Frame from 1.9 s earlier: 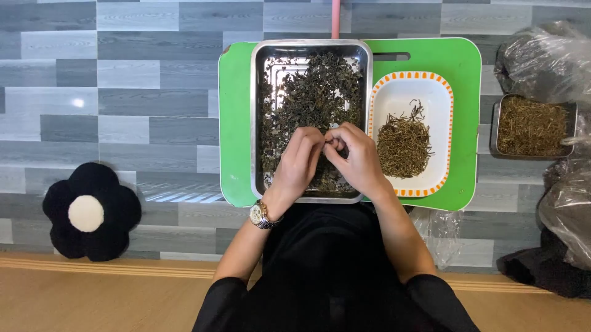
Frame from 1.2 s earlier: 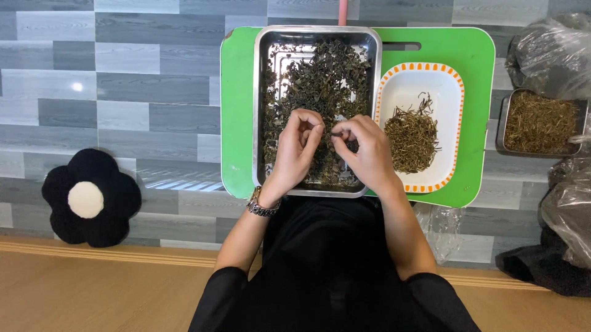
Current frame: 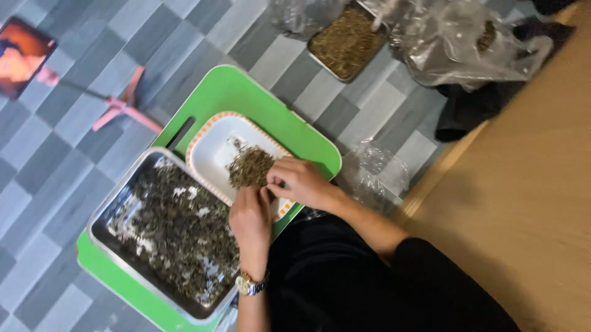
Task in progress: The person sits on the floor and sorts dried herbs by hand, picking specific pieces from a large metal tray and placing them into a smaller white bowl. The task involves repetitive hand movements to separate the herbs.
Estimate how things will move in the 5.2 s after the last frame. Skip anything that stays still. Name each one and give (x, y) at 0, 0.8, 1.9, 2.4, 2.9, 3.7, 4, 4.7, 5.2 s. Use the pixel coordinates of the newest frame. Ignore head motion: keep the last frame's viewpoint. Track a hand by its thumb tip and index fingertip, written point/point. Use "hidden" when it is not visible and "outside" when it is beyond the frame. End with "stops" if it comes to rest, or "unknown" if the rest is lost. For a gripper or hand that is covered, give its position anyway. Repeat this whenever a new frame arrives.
pile of dark dried herb leaves: (175, 231) (175, 231) (169, 229) (175, 216) stops
small dried herb stem: hidden hidden hidden hidden hidden hidden (201, 234) (215, 224) (267, 185)
left hand: (264, 187)/(262, 197) (221, 264)/(198, 255) (187, 243)/(175, 231) (167, 297)/(157, 300) (160, 296)/(153, 299) (165, 296)/(156, 298) (162, 296)/(154, 298) (186, 283)/(178, 284) (213, 256)/(210, 256)
right hand: (271, 182)/(273, 183) (253, 219)/(235, 212) (209, 226)/(197, 220) (205, 225)/(199, 222) (201, 225)/(197, 223) (193, 226)/(198, 226) (198, 232)/(201, 230) (218, 223)/(215, 223) (271, 185)/(266, 181)

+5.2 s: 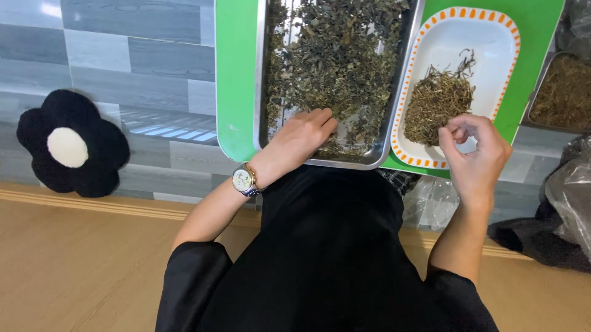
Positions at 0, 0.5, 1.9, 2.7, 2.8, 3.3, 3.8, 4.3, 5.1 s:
small dried herb stem: (443, 127) (447, 125) (441, 127) (435, 131) (434, 131) (383, 142) (385, 143) hidden hidden
left hand: (329, 132)/(326, 129) (354, 146)/(355, 143) (374, 124)/(374, 119) (372, 125)/(375, 121) (372, 125)/(374, 122) (381, 145)/(380, 146) (382, 143)/(376, 143) (377, 66)/(377, 61) (381, 62)/(374, 59)
right hand: (445, 131)/(453, 123) (450, 131)/(454, 123) (441, 128)/(444, 127) (436, 133)/(439, 130) (435, 134)/(437, 131) (384, 142)/(385, 147) (388, 142)/(389, 143) (435, 129)/(440, 128) (430, 131)/(432, 132)

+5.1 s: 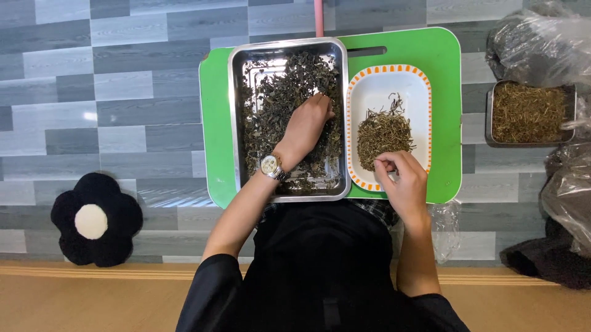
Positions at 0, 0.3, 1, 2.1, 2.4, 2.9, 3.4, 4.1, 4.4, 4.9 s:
pile of dark dried herb leaves: (291, 111) (291, 111) (291, 111) (291, 111) (291, 111) (291, 112) (291, 115) (293, 128) stops
small dried herb stem: hidden (332, 147) (309, 162) (392, 148) hidden hidden hidden hidden hidden hidden
left hand: (331, 114)/(325, 113) (333, 150)/(331, 147) (306, 162)/(309, 158) (383, 152)/(387, 148) (362, 144)/(374, 130) (311, 158)/(311, 124) (310, 133)/(311, 110) (304, 120)/(306, 121) (300, 101)/(301, 101) (319, 95)/(326, 90)
right hand: (377, 160)/(378, 160) (348, 158)/(352, 151) (313, 163)/(311, 163) (396, 154)/(396, 157) (399, 150)/(399, 153) (388, 149)/(390, 153) (385, 150)/(387, 154) stops

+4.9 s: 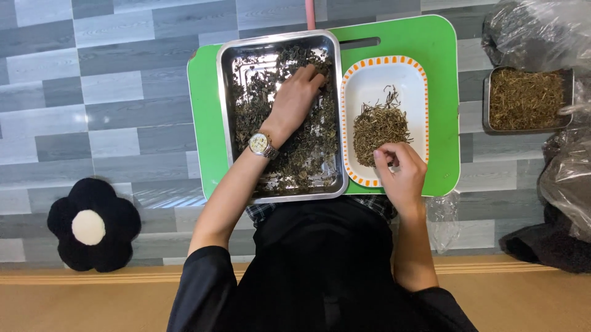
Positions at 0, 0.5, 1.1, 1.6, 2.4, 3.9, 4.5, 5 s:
pile of dark dried herb leaves: (284, 124) (285, 129) (288, 128) (290, 131) (291, 137) (288, 135) (284, 129) (284, 129)
left hand: (311, 91)/(318, 85) (310, 123)/(307, 125) (320, 116)/(315, 89) (330, 92)/(328, 57) (287, 110)/(282, 112) (304, 144)/(305, 116) (291, 161)/(293, 139) (290, 159)/(292, 140)
right hand: (378, 149)/(380, 152) (376, 149)/(378, 153) (373, 149)/(376, 153) (369, 150)/(370, 154) (367, 153)/(368, 155) (363, 153)/(366, 154) (306, 124)/(305, 118) (302, 121)/(306, 117)

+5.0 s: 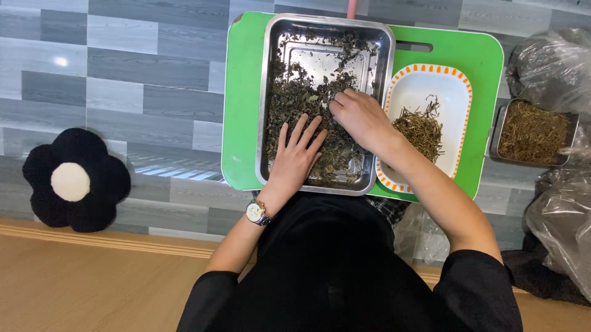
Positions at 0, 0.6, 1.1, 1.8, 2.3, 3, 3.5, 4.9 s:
left hand: (320, 151)/(326, 132) (319, 150)/(325, 132) (317, 150)/(326, 130) (352, 141)/(348, 105) (313, 148)/(317, 123) (324, 150)/(326, 121) (336, 115)/(342, 108) (312, 129)/(296, 103)
right hand: (335, 114)/(339, 111) (339, 112)/(342, 111) (370, 136)/(369, 135) (407, 153)/(407, 157) (408, 152)/(406, 162) (402, 153)/(411, 168) (401, 155)/(410, 168) (388, 166)/(389, 152)

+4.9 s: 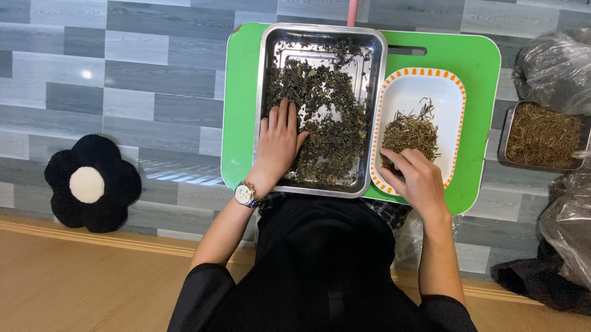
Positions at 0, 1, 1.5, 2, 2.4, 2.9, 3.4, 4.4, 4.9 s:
small dried herb stem: hidden hidden (336, 125) (336, 130) (336, 133) (337, 135) (337, 139) (335, 141) (390, 148)
left hand: (308, 132)/(291, 106) (310, 134)/(301, 107) (338, 165)/(335, 130) (337, 168)/(336, 133) (327, 152)/(334, 134) (334, 138)/(334, 131) (331, 142)/(339, 141) (332, 143)/(333, 141) (322, 154)/(324, 142)
right hand: (382, 167)/(383, 153) (383, 164)/(384, 153) (342, 129)/(336, 120) (342, 133)/(339, 127) (343, 134)/(340, 131) (342, 134)/(341, 133) (338, 137)/(338, 138) (338, 138)/(337, 142) (393, 149)/(393, 146)

